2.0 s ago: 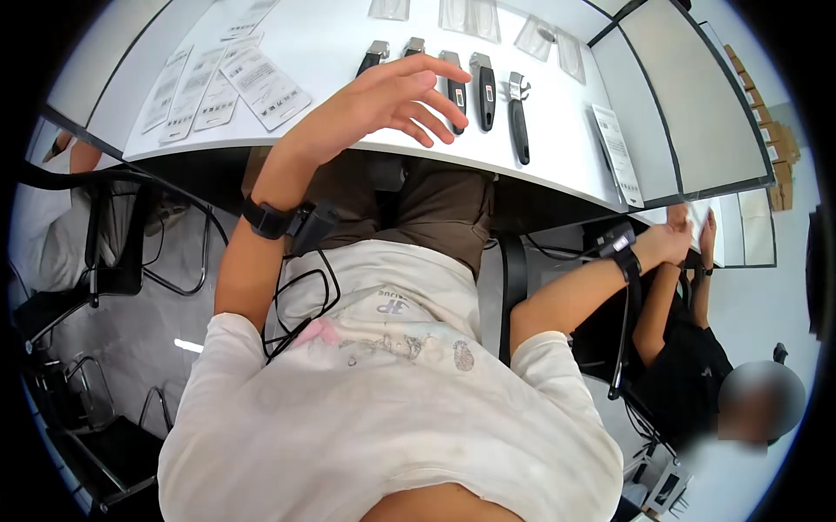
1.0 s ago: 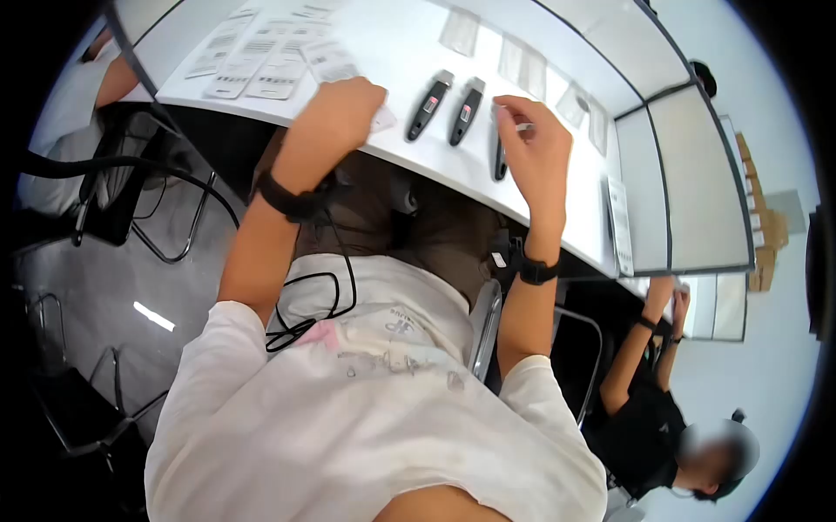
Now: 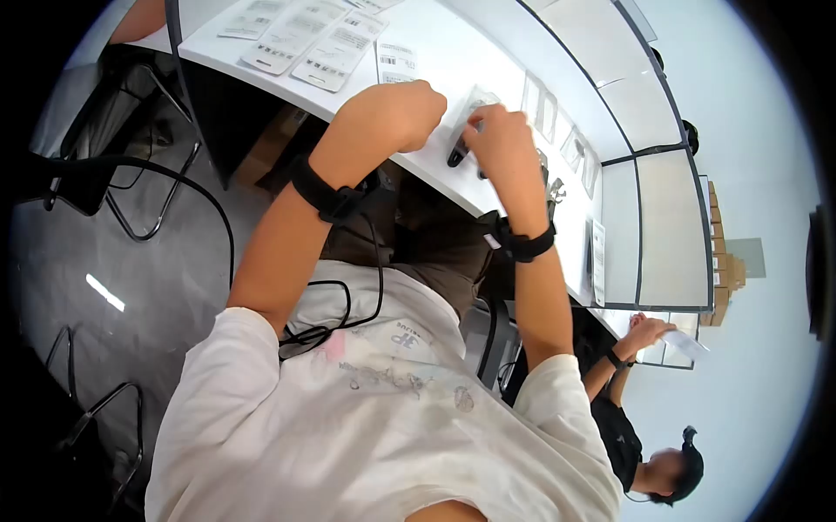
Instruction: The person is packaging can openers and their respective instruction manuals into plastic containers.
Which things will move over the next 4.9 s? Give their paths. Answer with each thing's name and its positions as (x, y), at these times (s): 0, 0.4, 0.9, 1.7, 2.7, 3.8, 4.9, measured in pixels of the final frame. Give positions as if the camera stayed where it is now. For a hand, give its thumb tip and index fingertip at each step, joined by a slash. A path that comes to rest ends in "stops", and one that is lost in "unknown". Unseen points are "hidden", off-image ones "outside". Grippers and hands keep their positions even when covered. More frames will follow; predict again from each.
orange and blue instruction card with white back: (397, 73) (403, 71) (416, 72) (574, 198) (552, 241) (636, 230) (588, 243)
black-handled can opener: (464, 141) (470, 136) (478, 124) hidden (491, 184) (498, 194) (472, 245)
clear plastic blister shell: (473, 117) (465, 133) (476, 118) (502, 115) (488, 182) (510, 203) (488, 255)
left hand: (403, 118)/(426, 118) (395, 120)/(418, 124) (406, 117)/(428, 119) (543, 117)/(527, 99) (540, 159)/(529, 149) (535, 196)/(573, 177) (513, 240)/(565, 207)
right hand: (474, 122)/(478, 124) (458, 145)/(483, 127) (474, 128)/(496, 126) (541, 193)/(518, 174) (545, 191)/(575, 147) (654, 248)/(657, 240) (612, 224)/(623, 211)

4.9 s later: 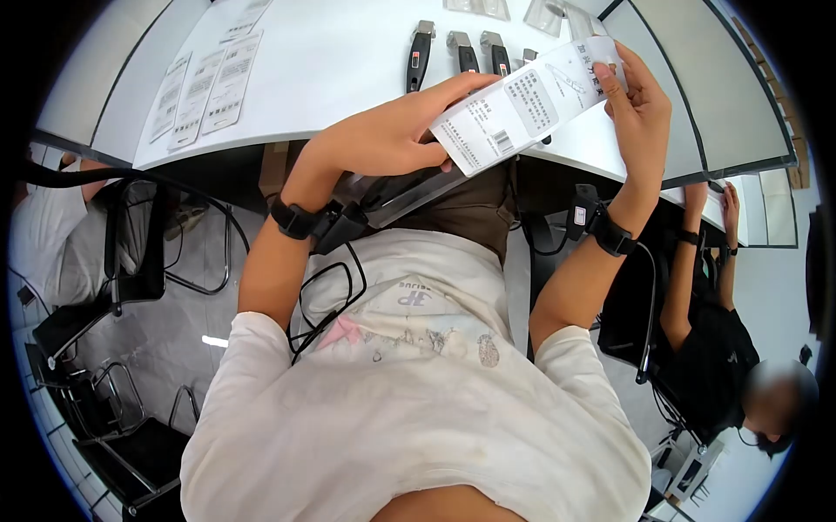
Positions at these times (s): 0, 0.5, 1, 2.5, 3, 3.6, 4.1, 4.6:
orange and blue instruction card with white back: (528, 104) (486, 117) (532, 65) (673, 57) (791, 225) hidden hidden hidden
clear plastic blister shell: (425, 183) (436, 166) (525, 71) (673, 57) (791, 225) hidden hidden hidden
instruction card with white printed back: hidden hidden hidden hidden (643, 110) (643, 110) (643, 110) (645, 88)
left hand: (444, 151)/(499, 76) (457, 141)/(486, 69) (424, 79)/(462, 23) (396, 37)/outside (422, 49)/(438, 20) (450, 79)/(465, 49) (448, 83)/(466, 50) (437, 83)/(460, 50)
right hand: (597, 67)/(608, 45) (563, 70)/(560, 43) (589, 60)/(604, 38) (736, 159)/(726, 158) (751, 232)/(748, 217) (695, 187)/(690, 204) (642, 113)/(666, 105) (645, 112)/(657, 107)

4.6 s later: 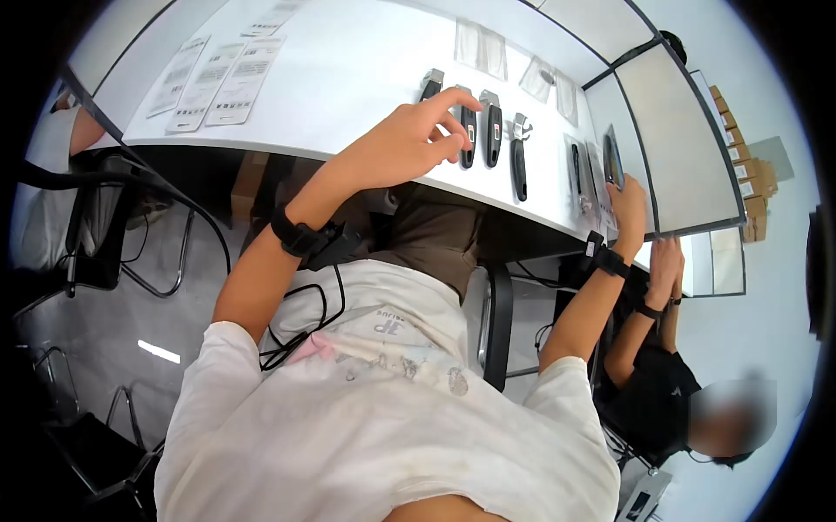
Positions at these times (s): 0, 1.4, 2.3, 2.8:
instruction card with white printed back: (614, 159) (315, 68) (326, 63) (326, 63)
black can opener in clear plastic shell: (613, 159) hidden (412, 70) (392, 120)
left hand: (453, 136)/(477, 110) (297, 26)/(317, 28) (385, 69)/(420, 53) (350, 96)/(427, 92)
right hand: (609, 179)/(621, 174) (318, 63)/(341, 43) (503, 80)/(489, 70) (569, 129)/(555, 119)

